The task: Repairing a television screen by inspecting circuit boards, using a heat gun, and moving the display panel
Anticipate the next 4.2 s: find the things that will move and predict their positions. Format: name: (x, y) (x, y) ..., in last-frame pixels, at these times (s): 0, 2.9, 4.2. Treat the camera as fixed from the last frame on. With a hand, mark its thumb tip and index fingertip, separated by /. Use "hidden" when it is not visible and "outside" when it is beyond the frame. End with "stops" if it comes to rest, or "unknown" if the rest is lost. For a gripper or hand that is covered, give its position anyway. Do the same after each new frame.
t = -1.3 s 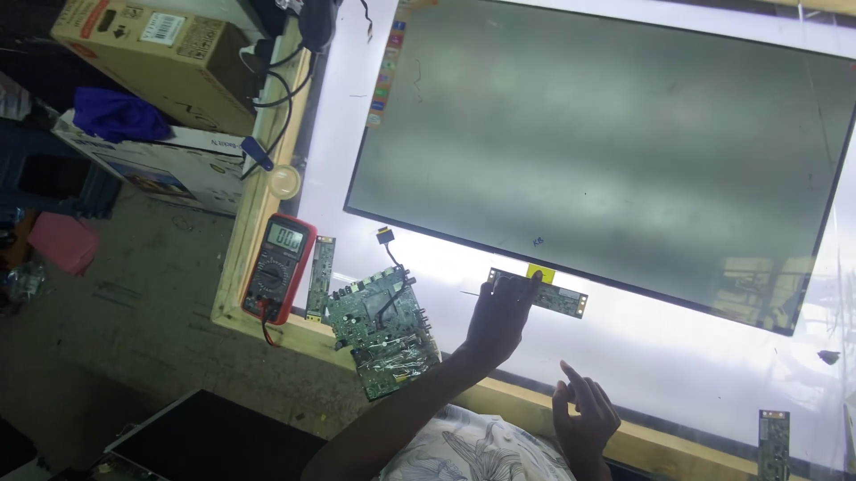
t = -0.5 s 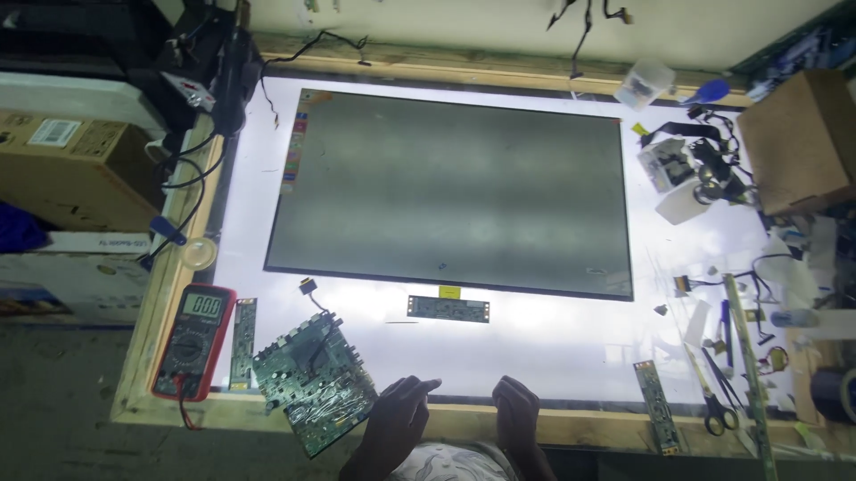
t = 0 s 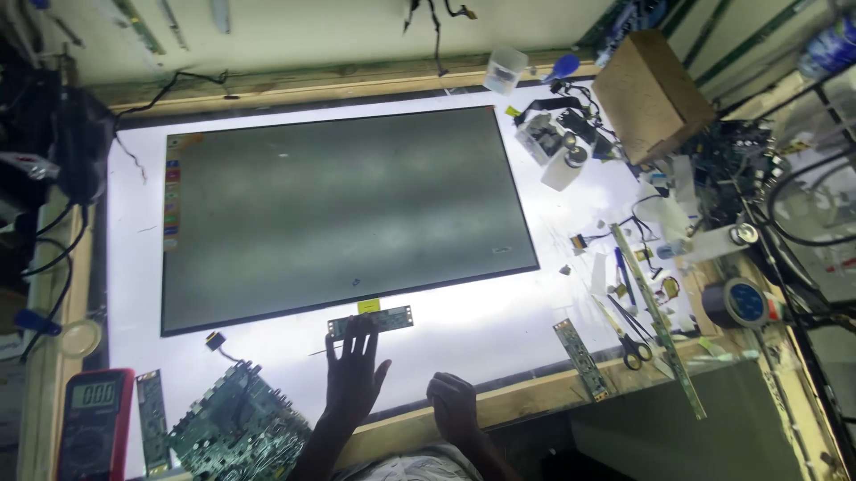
black heat gun: (80, 136) outside (268, 301)
thin metal pick: (318, 353) (335, 346) (382, 317)
left hand: (387, 362)/(373, 322) outside (259, 308)/(251, 297)
right hand: (436, 393)/(437, 405) (336, 381)/(336, 378) (385, 323)/(383, 324)

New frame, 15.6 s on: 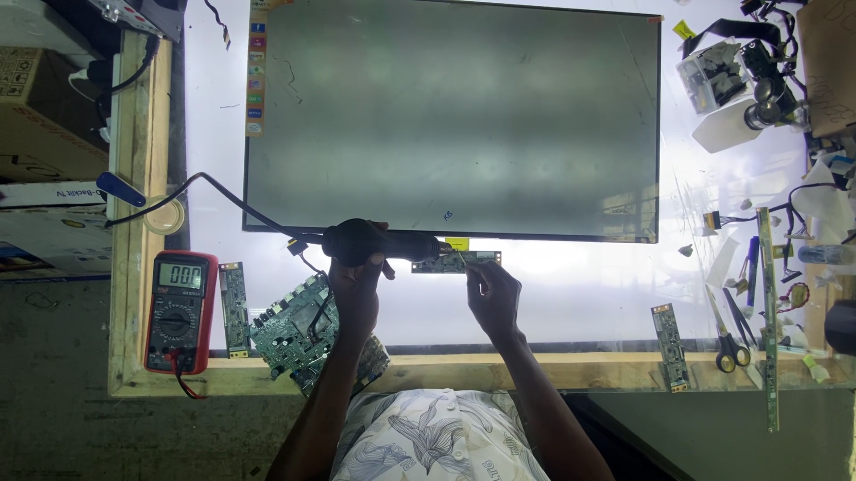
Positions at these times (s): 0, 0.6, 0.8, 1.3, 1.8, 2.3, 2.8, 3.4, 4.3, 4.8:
black heat gun: (384, 243) (384, 243) (382, 244) (380, 244) (380, 247) (379, 246) (378, 247) (378, 248) (127, 139) outside
thin metal pick: (465, 263) (463, 264) (463, 265) (460, 265) (460, 266) (460, 266) (459, 266) (455, 272) (463, 306) (463, 303)
left hand: (382, 249)/(365, 232) (382, 249)/(365, 231) (380, 249)/(364, 231) (378, 251)/(362, 233) (378, 254)/(361, 235) (378, 254)/(361, 237) (377, 253)/(360, 234) (377, 254)/(359, 235) (54, 178)/(71, 136) (76, 16)/(114, 21)
right hand: (468, 267)/(465, 274) (464, 270)/(462, 275) (465, 269)/(463, 274) (463, 269)/(460, 273) (462, 271)/(460, 274) (462, 271)/(460, 273) (462, 271)/(459, 274) (460, 273)/(455, 276) (475, 314)/(470, 320) unknown

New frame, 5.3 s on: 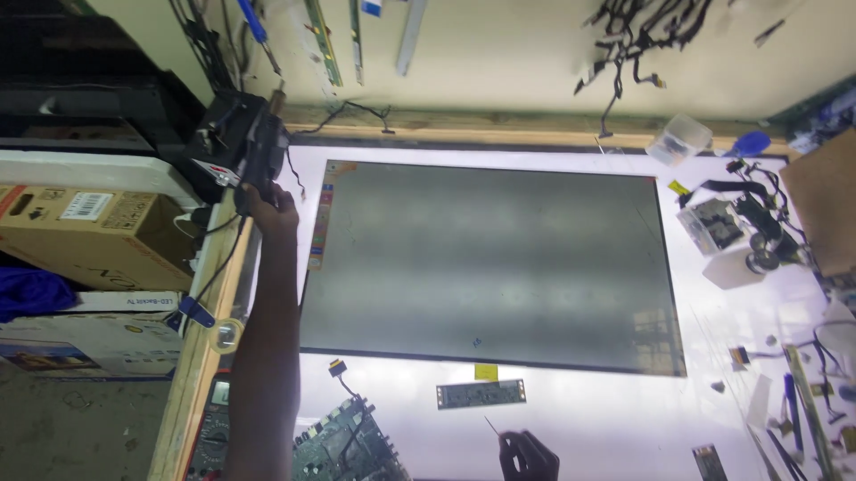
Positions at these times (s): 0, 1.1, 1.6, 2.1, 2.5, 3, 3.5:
narrow green circuit board: (481, 393) (494, 399) (585, 477) (763, 342) (818, 323) stops
thin metal pick: (494, 429) (505, 434) (512, 433) (521, 433) (512, 441) (503, 432) (503, 432)
left hand: (244, 181)/(261, 181) (469, 405)/(462, 394) (536, 467)/(526, 462) (572, 451)/(563, 439) (524, 476)/(518, 463) (549, 457)/(546, 445) (596, 375)/(598, 357)
right hand: (504, 433)/(498, 444) (521, 448)/(520, 439) (625, 480)/(609, 475) (741, 382)/(765, 366) (795, 357)/(768, 338) (708, 376)/(695, 366) (697, 365)/(685, 361)

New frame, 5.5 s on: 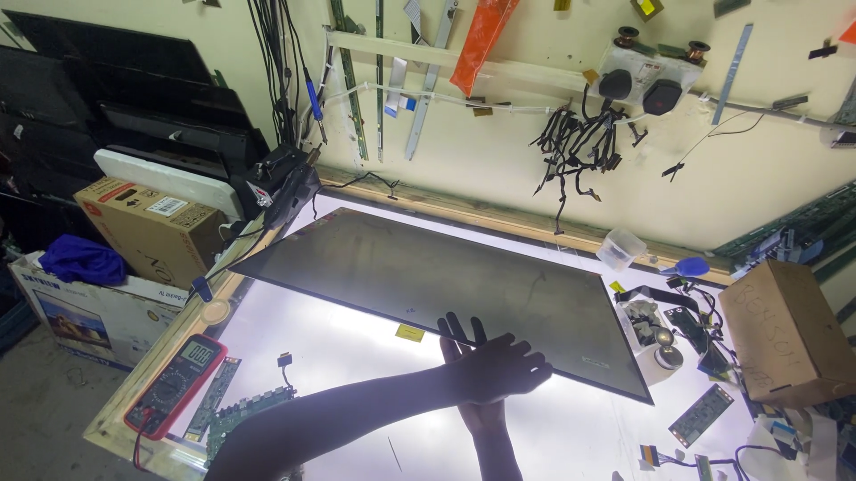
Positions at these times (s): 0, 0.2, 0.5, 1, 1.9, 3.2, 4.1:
large flat LCD display panel: (448, 287) (451, 287) (457, 274) (457, 257) (493, 226) (398, 220) (434, 337)
left hand: (471, 352)/(510, 337) (483, 354)/(490, 343) (412, 319)/(440, 298) (426, 272)/(433, 274) (486, 139)/(490, 131) (214, 228)/(209, 224) (337, 427)/(343, 414)
right hand: (458, 417)/(469, 371) (462, 381)/(473, 337) (473, 351)/(480, 306) (483, 324)/(491, 276) (445, 379)/(447, 352) (521, 293)/(519, 282) (535, 271)/(527, 265)

